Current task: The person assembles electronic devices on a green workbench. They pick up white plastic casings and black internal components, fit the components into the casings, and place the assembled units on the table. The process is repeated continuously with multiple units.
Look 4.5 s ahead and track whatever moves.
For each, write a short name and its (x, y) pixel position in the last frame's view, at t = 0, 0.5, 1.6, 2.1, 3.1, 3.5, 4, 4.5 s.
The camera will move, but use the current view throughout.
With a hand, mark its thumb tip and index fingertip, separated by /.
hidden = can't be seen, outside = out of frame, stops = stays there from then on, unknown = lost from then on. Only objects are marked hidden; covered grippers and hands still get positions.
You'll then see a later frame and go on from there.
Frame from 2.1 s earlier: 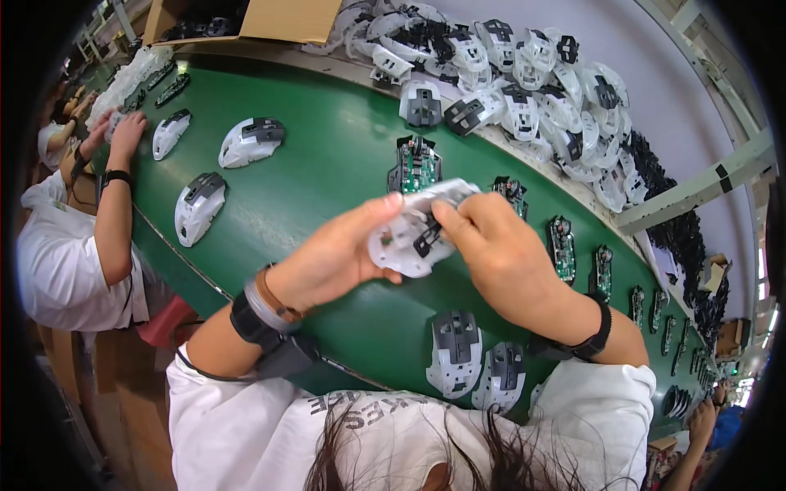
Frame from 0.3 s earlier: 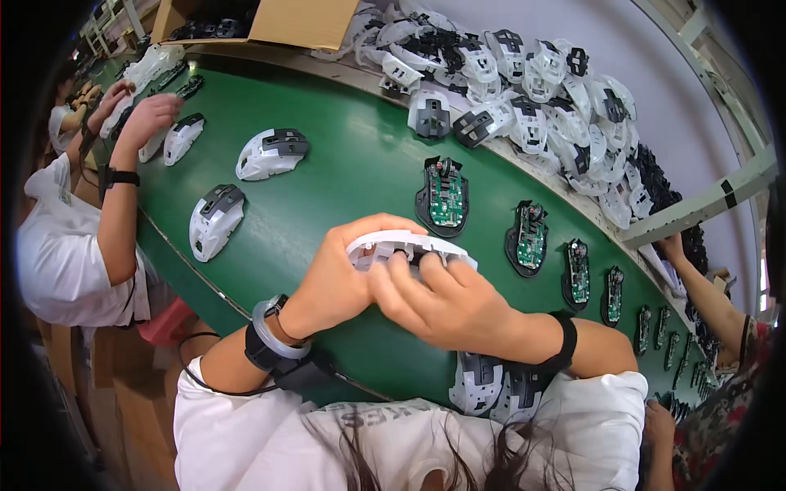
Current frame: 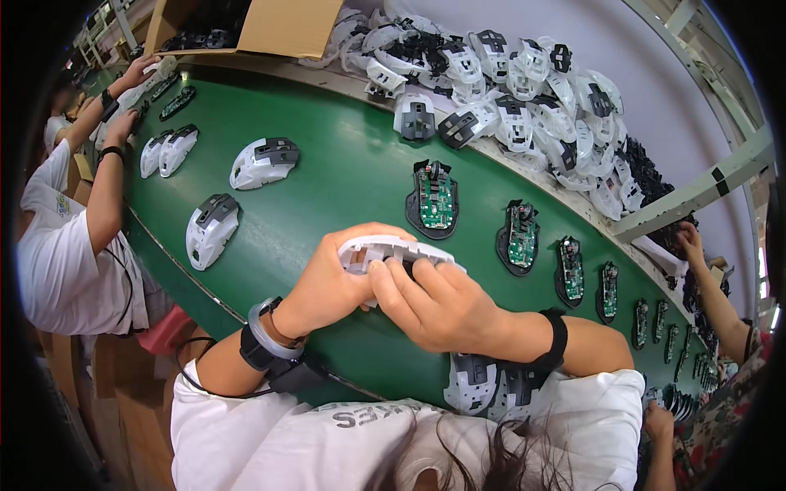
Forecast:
white mouse casing: (395, 254) (375, 263) (434, 353) stops
white mouse casing: (264, 162) (264, 162) (264, 162) (264, 162) (350, 224) (352, 225) (348, 237) (360, 249)
small black plastic insert: hidden hidden hidden (453, 91) (390, 240) (390, 227) (385, 239) (382, 248)
left hand: (392, 273)/(408, 244) (364, 270)/(375, 232) (368, 266)/(379, 255) (380, 276)/(393, 257) (353, 227)/(395, 201) (372, 256)/(378, 202) (376, 256)/(384, 205) (374, 265)/(388, 218)
right hand: (393, 295)/(379, 267) (416, 325)/(395, 319) (458, 88)/(456, 87) (461, 99)/(464, 92) (416, 250)/(417, 229) (414, 240)/(421, 224) (413, 250)/(415, 237) (403, 257)/(412, 243)

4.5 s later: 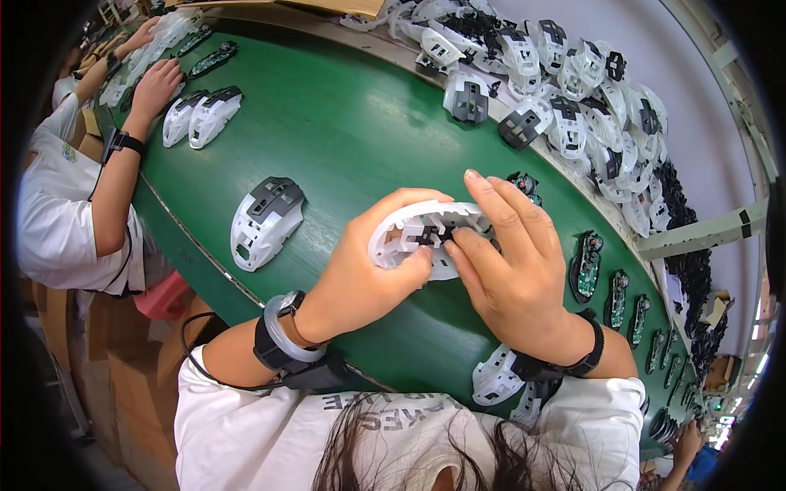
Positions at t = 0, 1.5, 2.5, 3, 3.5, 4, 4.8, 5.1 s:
white mouse casing: (424, 238) (527, 352) stops
white mouse casing: (267, 222) (287, 230) (443, 240) (433, 242) (410, 241) (470, 324) stops
white mouse casing: (467, 96) (467, 96) (467, 96) (467, 96) (467, 96) (471, 105) (418, 170) (421, 151)
left hand: (428, 255)/(446, 204) (291, 251)/(278, 195) (451, 257)/(461, 200) (429, 253)/(449, 211) (427, 256)/(449, 217) (416, 367)/(482, 281) (400, 162)/(442, 180) (393, 170)/(417, 177)
right hand: (457, 249)/(470, 235) (516, 111)/(518, 108) (476, 255)/(490, 249) (465, 262)/(471, 249) (447, 267)/(448, 248) (468, 128)/(486, 91) (433, 177)/(432, 140) (490, 60)/(497, 48)

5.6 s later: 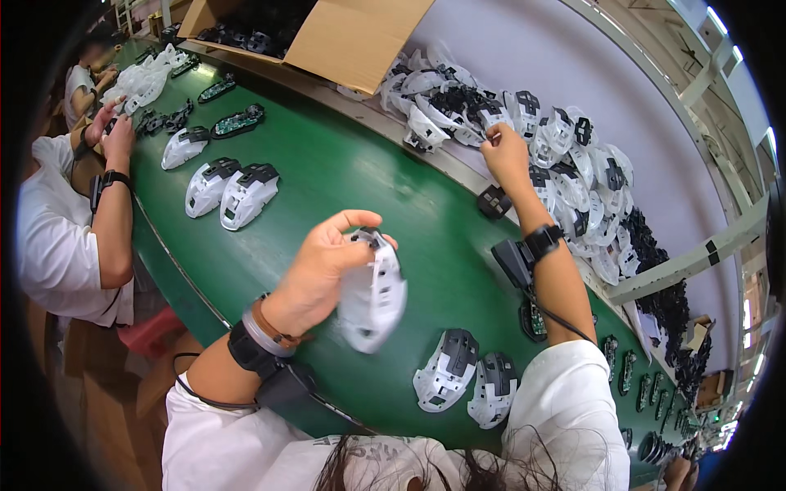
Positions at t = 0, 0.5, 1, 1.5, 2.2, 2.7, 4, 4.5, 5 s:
white mouse casing: (372, 291) (388, 298) (422, 293) (428, 291) (422, 315) (418, 319) (238, 177) stops
white mouse casing: (249, 195) (249, 195) (249, 195) (249, 195) (249, 195) (249, 195) (249, 195) (306, 223) (384, 249)
small black plastic insert: (495, 139) (511, 282) (444, 305) (451, 294) (427, 313) (430, 311) hidden hidden hidden
small black plastic insert: hidden hidden hidden hidden hidden hidden hidden (495, 186) (432, 279)
left hand: (376, 254)/(387, 225) (386, 314)/(374, 266) (424, 267)/(436, 252) (417, 261)/(437, 245) (422, 321)/(439, 279) (414, 320)/(436, 283) (384, 288)/(408, 268) (307, 275)/(322, 244) (338, 213)/(368, 198)
right hand: (487, 143)/(488, 135) (521, 279)/(513, 264) (454, 324)/(464, 306) (470, 312)/(483, 295) (447, 333)/(455, 322) (442, 324)/(493, 261) (466, 111)/(461, 101) (498, 192)/(500, 186) (468, 278)/(466, 246)

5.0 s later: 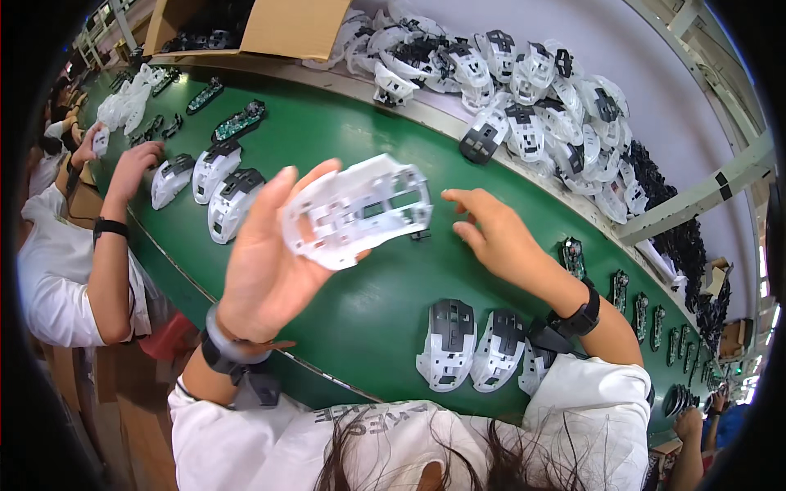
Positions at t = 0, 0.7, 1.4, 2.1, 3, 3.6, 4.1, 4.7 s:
white mouse casing: (357, 211) (372, 218) (386, 245) (334, 248) (193, 140) stops
white mouse casing: (233, 204) (233, 204) (233, 204) (233, 204) (233, 204) (360, 231) (417, 250) (415, 252)
small black plastic insert: (420, 234) (438, 240) (393, 243) hidden hidden hidden hidden hidden
small black plastic insert: hidden hidden hidden hidden hidden hidden (435, 258) (420, 250)
left hand: (301, 185)/(333, 165) (349, 207)/(364, 180) (386, 261)/(385, 209) (373, 260)/(378, 226) (307, 279)/(322, 239) (325, 186)/(379, 209) (419, 244)/(428, 213) (419, 271)/(421, 212)
right hand: (457, 228)/(450, 196) (452, 261)/(454, 241) (416, 260)/(419, 242) (391, 276)/(375, 248) (442, 81)/(441, 78) (434, 257)/(430, 244) (456, 268)/(460, 249) (455, 265)/(452, 240)

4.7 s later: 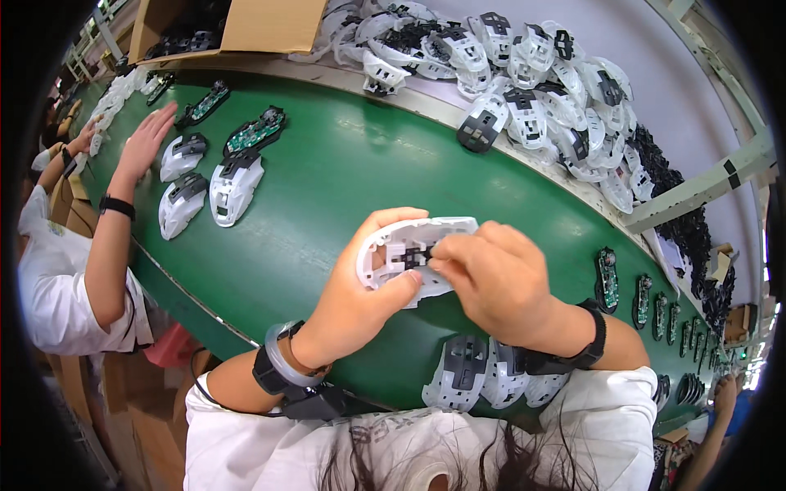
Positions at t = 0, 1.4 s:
white mouse casing: (411, 258) (343, 255)
left hand: (416, 277)/(416, 215) (385, 265)/(389, 222)
right hand: (452, 269)/(447, 247) (413, 282)/(396, 257)

